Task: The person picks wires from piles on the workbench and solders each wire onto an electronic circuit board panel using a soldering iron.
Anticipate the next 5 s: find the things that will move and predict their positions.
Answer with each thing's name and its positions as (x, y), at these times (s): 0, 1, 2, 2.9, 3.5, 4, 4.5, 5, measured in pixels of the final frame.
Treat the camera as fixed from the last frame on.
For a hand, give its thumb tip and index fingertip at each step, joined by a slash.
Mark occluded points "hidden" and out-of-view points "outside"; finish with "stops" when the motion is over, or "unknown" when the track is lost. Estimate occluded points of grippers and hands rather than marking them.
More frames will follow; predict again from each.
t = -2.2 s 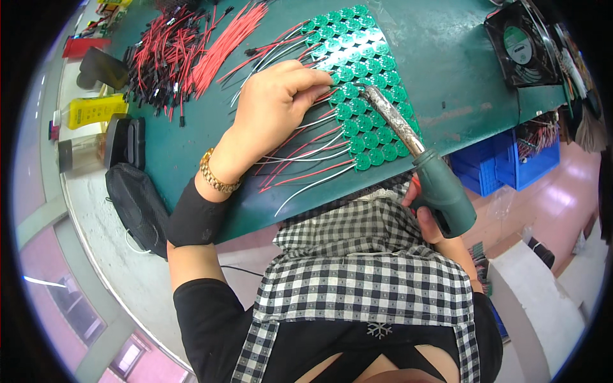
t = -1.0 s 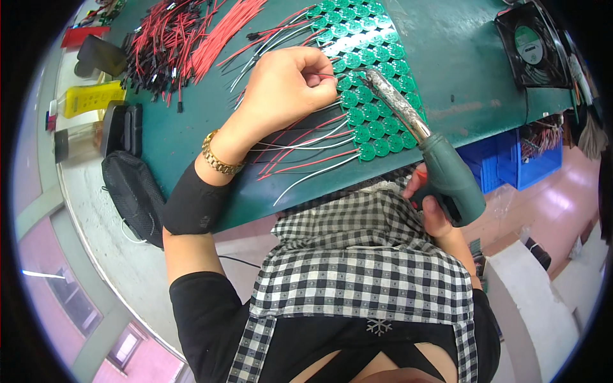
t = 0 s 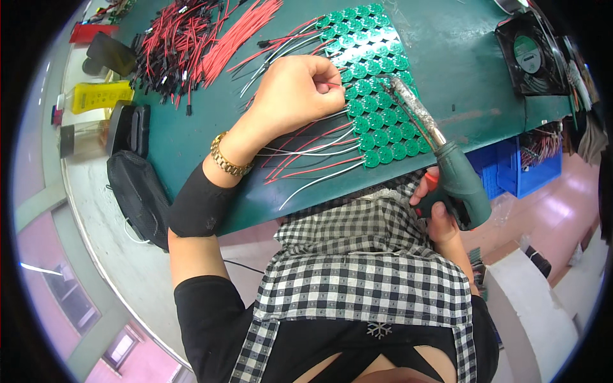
green soldering gun: (451, 163) (457, 161) (454, 172) (446, 178) (437, 176) (442, 172) (447, 178) (442, 203)
red and black connector wire: (331, 85) hidden (300, 61) stops
red and black connector wire: hidden (343, 85) (332, 99) (332, 103) (332, 103) (335, 98) (330, 104) (307, 92)
left hand: (335, 91)/(329, 91) (336, 85)/(352, 80) (347, 100)/(341, 97) (342, 105)/(337, 103) (346, 107)/(340, 103) (349, 99)/(343, 95) (343, 105)/(338, 103) (249, 53)/(239, 52)
right hand: (433, 210)/(425, 169) (442, 207)/(434, 171) (438, 217)/(434, 180) (426, 217)/(422, 199) (424, 224)/(418, 188) (429, 222)/(420, 185) (427, 224)/(423, 186) (422, 260)/(423, 204)

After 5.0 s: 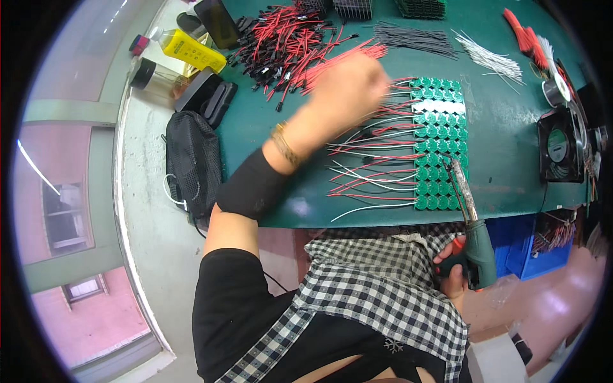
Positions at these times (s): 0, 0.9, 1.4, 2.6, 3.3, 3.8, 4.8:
green soldering gun: (476, 233) (484, 226) (483, 238) (475, 233) (468, 229) (475, 235) (466, 245)
red and black connector wire: hidden (378, 53) (424, 162) (416, 162) (418, 162) (414, 161) (395, 161)
left hand: (385, 85)/(376, 80) (384, 54)/(379, 56) (425, 164)/(423, 162) (421, 162)/(417, 160) (422, 166)/(419, 162) (416, 164)/(413, 160) (294, 45)/(289, 44)
right hand: (457, 268)/(461, 234) (462, 258)/(465, 230) (462, 265)/(465, 242) (454, 259)/(456, 235) (449, 256)/(449, 243) (456, 262)/(456, 235) (443, 280)/(448, 247)

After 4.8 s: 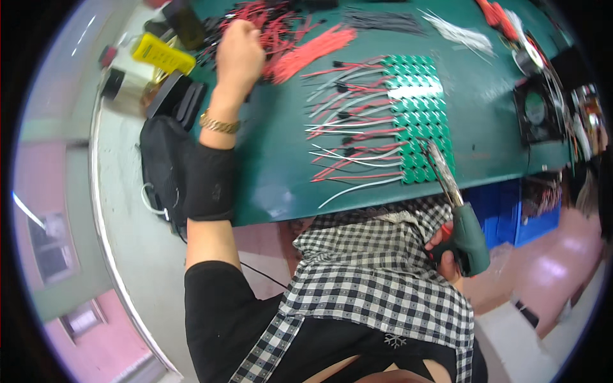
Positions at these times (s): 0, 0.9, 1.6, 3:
left hand: (255, 30)/(250, 30) (404, 148)/(398, 145) (402, 147)/(398, 144) (405, 146)/(404, 144)
right hand: (444, 257)/(444, 222) (447, 241)/(446, 229) (449, 243)/(451, 222) (437, 241)/(438, 223)

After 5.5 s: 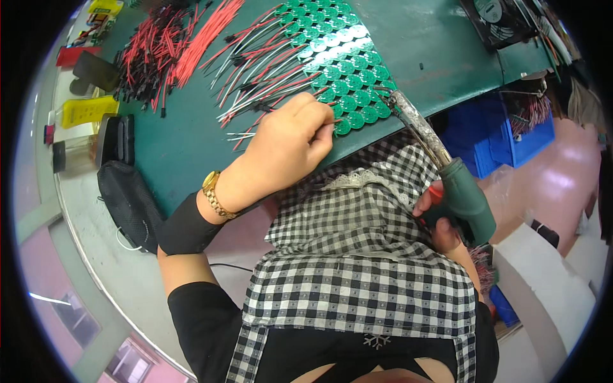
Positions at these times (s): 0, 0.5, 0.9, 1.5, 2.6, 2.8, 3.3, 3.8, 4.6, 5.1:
green soldering gun: (457, 178) (431, 198) (429, 198) (435, 199) (435, 194) (446, 202) (475, 202) (505, 178) (525, 198) (530, 195)
red and black connector wire: (331, 124) (323, 129) (323, 129) (319, 129) (314, 135) (308, 144) (293, 164) stops
small bunch of red wires: hidden hidden hidden hidden hidden hidden (153, 38) (139, 29) (108, 142) (116, 171)
left hand: (331, 127)/(330, 124) (325, 126)/(319, 125) (324, 128)/(318, 126) (322, 129)/(316, 126) (315, 137)/(311, 133) (316, 154)/(314, 101) (160, 59)/(154, 60) (129, 50)/(132, 51) (127, 156)/(117, 151) (143, 169)/(137, 163)
right hand: (435, 227)/(430, 180) (412, 233)/(408, 208) (409, 228)/(411, 202) (412, 232)/(412, 209) (412, 241)/(410, 194) (423, 251)/(424, 202) (445, 255)/(448, 202) (485, 241)/(479, 180) (500, 254)/(497, 198) (508, 243)/(504, 194)

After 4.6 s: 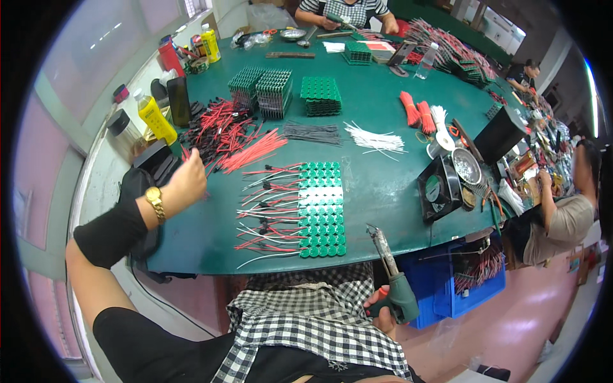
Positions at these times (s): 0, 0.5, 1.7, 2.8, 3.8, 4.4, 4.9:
green soldering gun: (399, 284) (405, 285) (384, 183) (345, 199) (352, 198) (344, 206) (340, 209)
small bunch of red wires: (193, 165) (175, 181) (298, 153) (300, 159) (294, 161) (291, 166) (296, 169)
left hand: (198, 183)/(194, 174) (191, 196)/(189, 190) (301, 155)/(303, 154) (301, 165)/(302, 161) (297, 167)/(296, 165) (297, 168)/(294, 167) (298, 175)/(296, 173)
right hand: (381, 312)/(384, 287) (389, 309)/(389, 287) (373, 206)/(372, 196) (329, 216)/(332, 213) (335, 217)/(344, 212) (329, 226)/(334, 215) (327, 228)/(330, 220)

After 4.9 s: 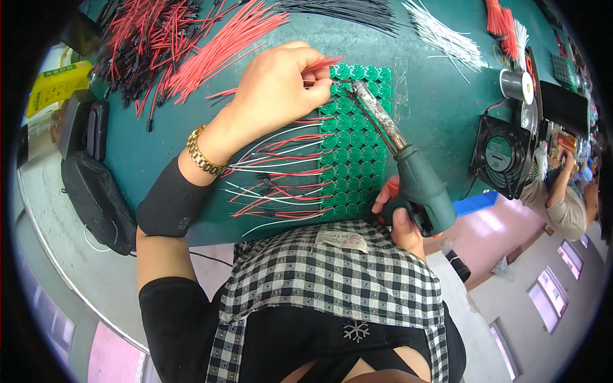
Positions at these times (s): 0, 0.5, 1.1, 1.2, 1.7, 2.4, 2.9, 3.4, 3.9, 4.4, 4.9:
green soldering gun: (414, 165) (407, 162) (416, 181) (425, 188) (426, 193) (414, 188) (406, 190) (417, 200) (410, 196) (406, 192) (409, 197)
small bunch of red wires: (316, 66) (317, 68) (317, 79) (318, 72) (335, 100) (331, 98) (325, 104) (319, 99) (313, 106) (327, 111) (328, 112)
left hand: (322, 80)/(317, 74) (324, 81)/(320, 72) (323, 93)/(321, 80) (320, 82)/(319, 71) (345, 104)/(342, 99) (335, 109)/(330, 102) (329, 114)/(324, 108) (321, 109)/(316, 102) (322, 113)/(318, 107) (331, 116)/(326, 111) (332, 115)/(327, 110)
right hand: (395, 210)/(390, 177) (384, 207)/(379, 190) (393, 224)/(391, 191) (397, 234)/(399, 194) (403, 234)/(403, 197) (394, 228)/(392, 209) (386, 228)/(384, 213) (399, 243)/(393, 202) (393, 241)/(387, 199) (388, 231)/(384, 205) (389, 237)/(384, 205)

